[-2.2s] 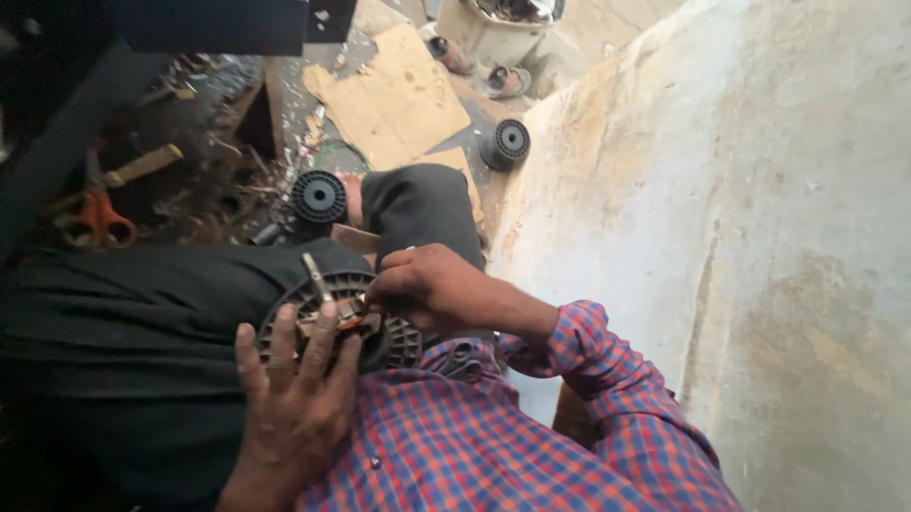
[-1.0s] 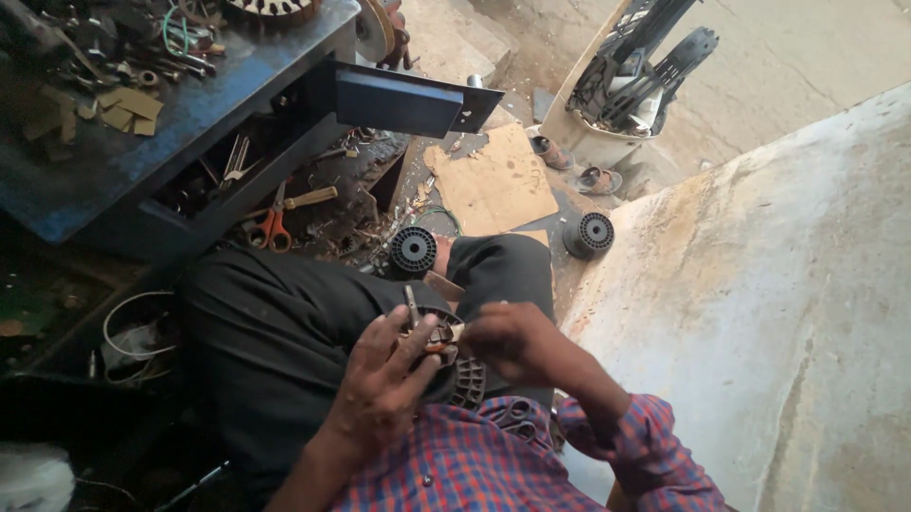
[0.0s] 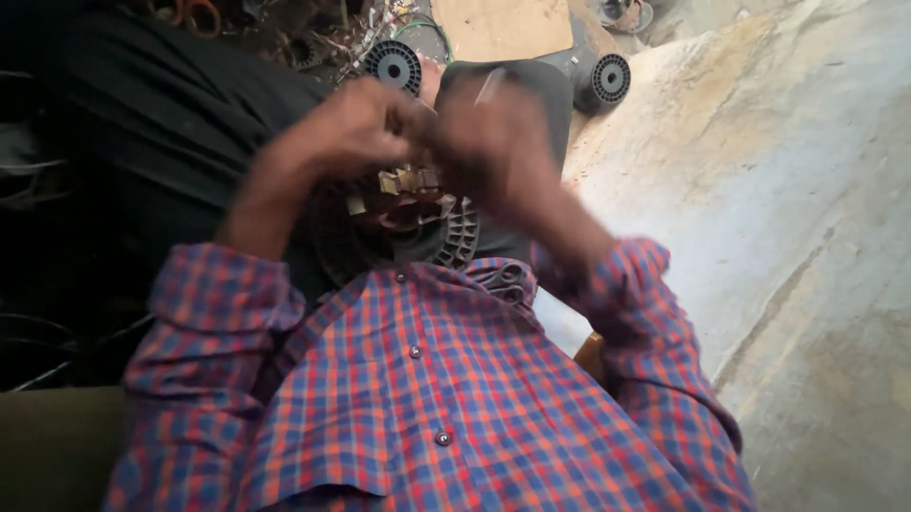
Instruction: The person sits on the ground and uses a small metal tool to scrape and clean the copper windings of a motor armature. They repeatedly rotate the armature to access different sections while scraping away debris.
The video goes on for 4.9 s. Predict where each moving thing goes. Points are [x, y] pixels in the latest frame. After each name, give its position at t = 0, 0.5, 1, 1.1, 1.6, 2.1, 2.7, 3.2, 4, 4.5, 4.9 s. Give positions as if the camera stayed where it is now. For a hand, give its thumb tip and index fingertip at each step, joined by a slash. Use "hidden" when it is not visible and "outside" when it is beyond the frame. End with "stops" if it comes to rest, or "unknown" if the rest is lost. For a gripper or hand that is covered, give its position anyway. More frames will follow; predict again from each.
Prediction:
motor armature with copper windings and metal shaft: [403, 182] [416, 184] [409, 193] [414, 189] [414, 184] [419, 195] [415, 202] [420, 192] [415, 194] [419, 189] [409, 194]
left hand: [430, 148]/[433, 132] [414, 219]/[412, 210] [392, 179]/[402, 158] [414, 231]/[432, 213] [413, 172]/[411, 158] [422, 244]/[426, 230] [410, 247]/[418, 227] [419, 198]/[419, 182] [393, 181]/[403, 171] [426, 219]/[421, 206] [416, 163]/[421, 149]
right hand: [430, 157]/[431, 147] [442, 160]/[443, 148] [462, 275]/[445, 266] [495, 268]/[473, 259] [497, 211]/[508, 194] [550, 122]/[562, 117] [457, 116]/[462, 112] [455, 189]/[437, 178] [476, 280]/[477, 274] [441, 159]/[444, 145] [451, 242]/[440, 233]

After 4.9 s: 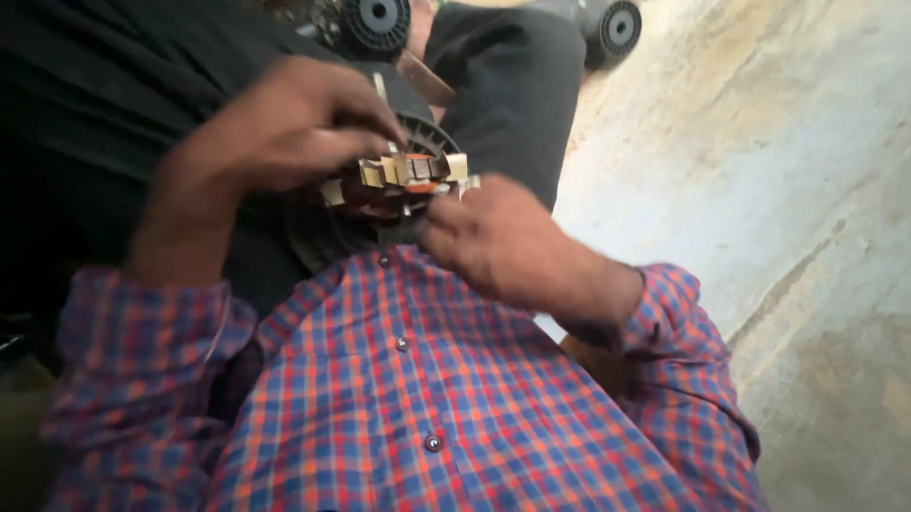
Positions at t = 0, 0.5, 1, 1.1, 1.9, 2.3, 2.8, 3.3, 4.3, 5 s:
left hand: [406, 138]/[413, 121] [409, 198]/[408, 184] [408, 179]/[420, 158] [411, 205]/[425, 191] [411, 219]/[413, 198] [433, 145]/[419, 137] [399, 216]/[414, 195] [421, 110]/[416, 85] [393, 146]/[405, 124] [435, 120]/[423, 101]
right hand: [444, 227]/[433, 218] [436, 128]/[439, 119] [478, 255]/[460, 232] [487, 195]/[483, 180] [485, 204]/[490, 190] [419, 47]/[429, 42] [481, 233]/[469, 217] [426, 99]/[434, 91] [427, 230]/[411, 219] [411, 48]/[418, 33]

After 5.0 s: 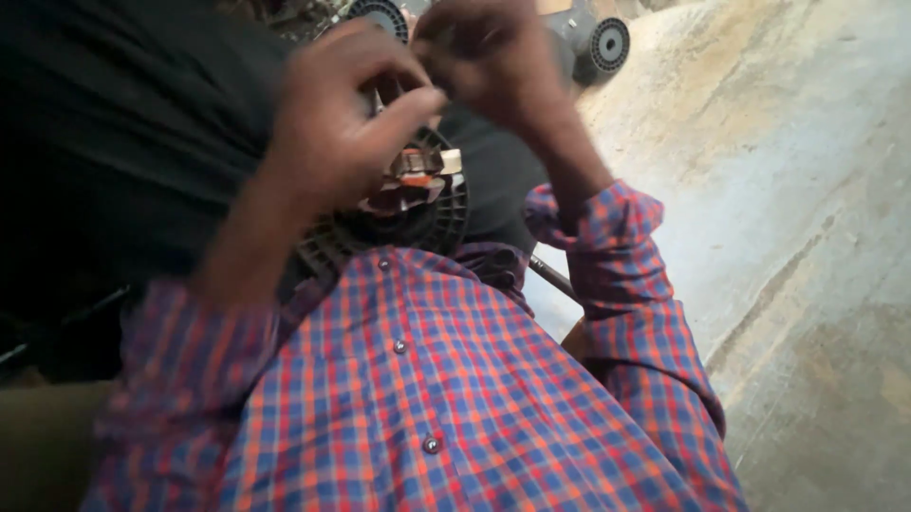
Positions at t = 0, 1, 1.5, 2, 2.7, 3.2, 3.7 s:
left hand: [428, 119]/[417, 101] [404, 204]/[397, 197] [390, 136]/[402, 114] [406, 181]/[400, 172] [404, 211]/[411, 195] [419, 117]/[405, 101] [417, 213]/[421, 194]
right hand: [405, 52]/[412, 37] [441, 145]/[445, 139] [425, 230]/[420, 227] [413, 94]/[421, 83] [470, 196]/[468, 184] [403, 57]/[414, 47] [479, 185]/[477, 173]

